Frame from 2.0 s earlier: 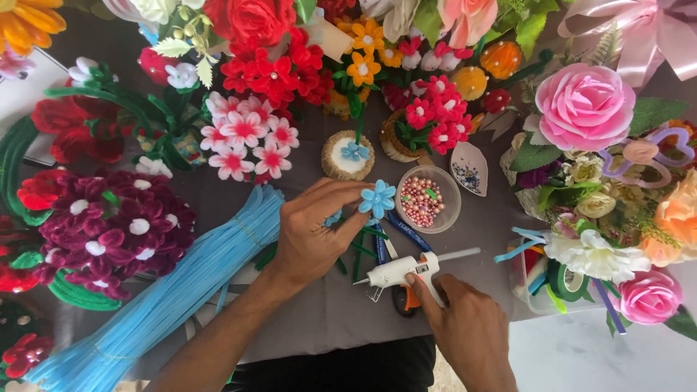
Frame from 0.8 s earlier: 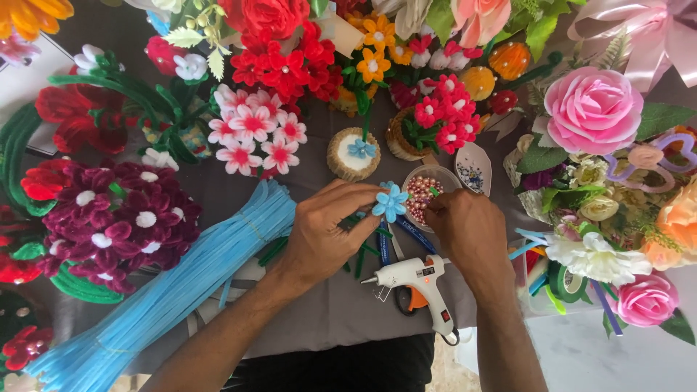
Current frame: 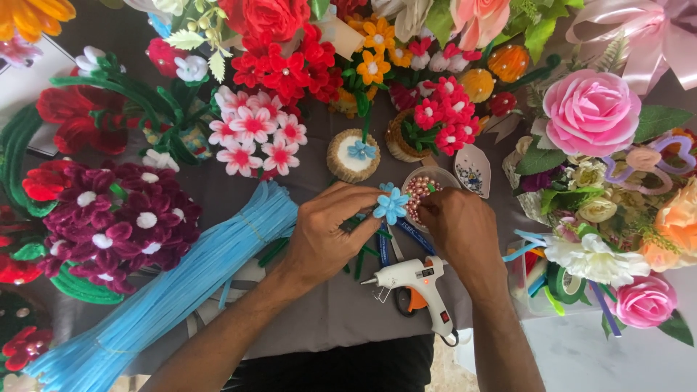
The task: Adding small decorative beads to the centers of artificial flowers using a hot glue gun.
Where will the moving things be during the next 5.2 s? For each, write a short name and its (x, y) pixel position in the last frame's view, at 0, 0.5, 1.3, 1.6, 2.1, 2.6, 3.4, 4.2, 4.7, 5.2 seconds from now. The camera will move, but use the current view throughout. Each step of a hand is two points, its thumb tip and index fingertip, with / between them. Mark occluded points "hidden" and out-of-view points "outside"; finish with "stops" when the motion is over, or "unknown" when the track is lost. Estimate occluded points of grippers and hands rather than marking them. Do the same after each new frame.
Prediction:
left hand: (384, 210)/(387, 195) (382, 209)/(387, 194) (387, 221)/(391, 199) (387, 222)/(394, 203) (387, 228)/(395, 204) (384, 221)/(391, 201) (387, 224)/(393, 202) (383, 219)/(389, 198) (382, 215)/(389, 197) (377, 206)/(388, 189)
right hand: (422, 213)/(426, 209) (422, 209)/(425, 203) (400, 226)/(406, 215) (397, 230)/(403, 220) (398, 229)/(402, 220) (406, 225)/(405, 216) (401, 223)/(399, 219) (402, 222)/(402, 213) (393, 223)/(394, 214) (398, 214)/(397, 198)

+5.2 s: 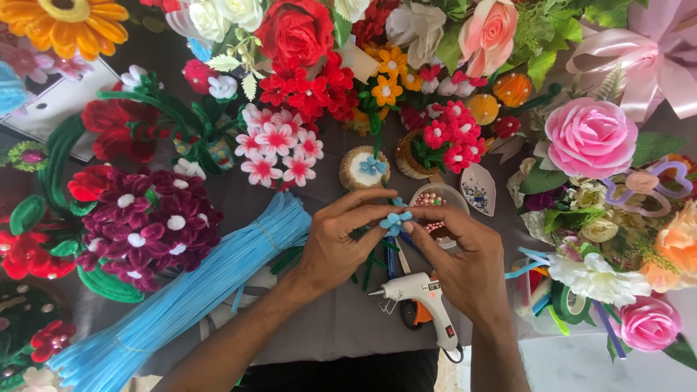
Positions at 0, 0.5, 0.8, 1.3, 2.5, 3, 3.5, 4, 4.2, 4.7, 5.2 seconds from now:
white hot glue gun: (417, 289) (417, 289) (417, 289) (417, 289) (417, 289) (417, 289) (417, 289) (417, 289) (417, 289) (414, 296) (471, 299)
blue pipe-cleaner flower: (395, 222) (417, 186) (414, 175) (391, 177) hidden (410, 193) stops
blue pipe-cleaner flower: (399, 203) (399, 203) (399, 203) (399, 203) (424, 204) (391, 206) (377, 192) (372, 187) (376, 193) (375, 190) (385, 202)
left hand: (389, 217)/(400, 201) (393, 220)/(403, 217) (368, 194)/(378, 194) (366, 186)/(370, 179) (407, 228)/(407, 208) (397, 217)/(398, 207) (381, 200)/(390, 215) (379, 205)/(381, 193) (379, 210)/(377, 195) (377, 210)/(378, 195) (386, 217)/(383, 194)
right hand: (408, 225)/(408, 210) (433, 190)/(435, 179) (431, 182)/(435, 169) (409, 175)/(404, 169) (414, 223)/(417, 228) (392, 224)/(392, 228) (391, 232)/(390, 230) (416, 268)/(425, 259) (430, 317)/(448, 299) (426, 331)/(429, 310) (456, 324)/(442, 297)

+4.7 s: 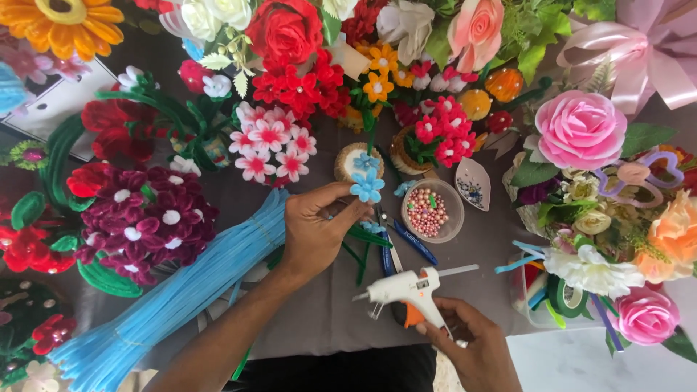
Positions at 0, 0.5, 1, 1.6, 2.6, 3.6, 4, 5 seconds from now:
white hot glue gun: (407, 290) (460, 290) (460, 266) (435, 268) (437, 266) (438, 266) (439, 264) (505, 275)
blue pipe-cleaner flower: (367, 185) (376, 197) (380, 206) (382, 212) (382, 212) (382, 211) (382, 213) (378, 205)
left hand: (368, 205)/(369, 190) (377, 211)/(374, 189) (374, 216)/(379, 192) (373, 218)/(379, 197) (376, 218)/(381, 197) (377, 219)/(381, 196) (374, 218)/(381, 196) (374, 211)/(378, 192)
right hand: (421, 325)/(424, 305) (448, 316)/(436, 290) (455, 280)/(441, 262) (423, 282)/(437, 279) (421, 283)/(440, 275) (423, 281)/(443, 280) (423, 281)/(439, 273) (515, 294)/(471, 280)

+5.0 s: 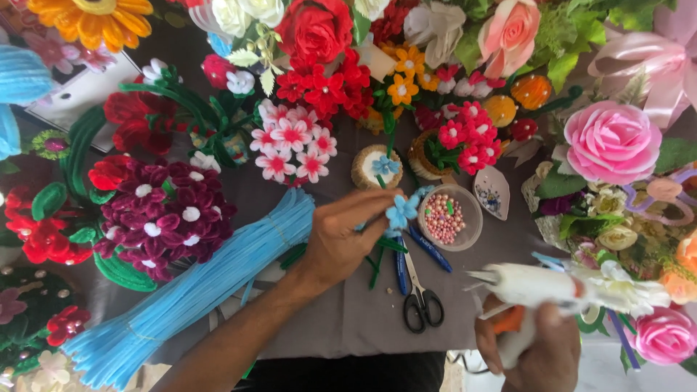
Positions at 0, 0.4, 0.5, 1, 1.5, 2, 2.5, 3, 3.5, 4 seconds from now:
white hot glue gun: (531, 290) (421, 280) stops
blue pipe-cleaner flower: (401, 211) (391, 200) (390, 200) (395, 206) (399, 209) (400, 213) (401, 214) stops
left hand: (393, 216)/(399, 196) (382, 203)/(389, 185) (382, 203)/(389, 185) (386, 210)/(394, 192) (395, 211)/(400, 197) (398, 212)/(402, 199) (401, 213)/(403, 200) (401, 214)/(406, 203) stops
right hand: (540, 310)/(491, 292) (419, 281)/(416, 324) (418, 279)/(416, 323) (421, 290)/(445, 307) (444, 224)/(438, 213) (435, 213)/(429, 205) (448, 209)/(438, 201) (435, 226)/(433, 223) (437, 226)/(437, 219) (439, 225)/(439, 221)

